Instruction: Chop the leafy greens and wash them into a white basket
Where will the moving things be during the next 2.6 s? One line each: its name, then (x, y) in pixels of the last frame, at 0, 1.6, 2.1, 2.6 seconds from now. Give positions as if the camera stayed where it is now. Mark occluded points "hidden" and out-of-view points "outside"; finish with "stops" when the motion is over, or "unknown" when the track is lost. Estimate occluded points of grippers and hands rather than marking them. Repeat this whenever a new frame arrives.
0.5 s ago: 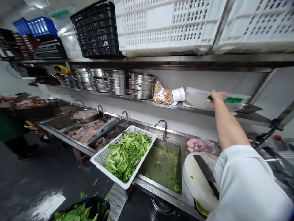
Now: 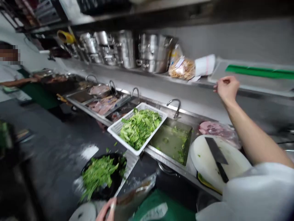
clear plastic bag of thin brown sticks: hidden (178, 172) (178, 165) (177, 157)

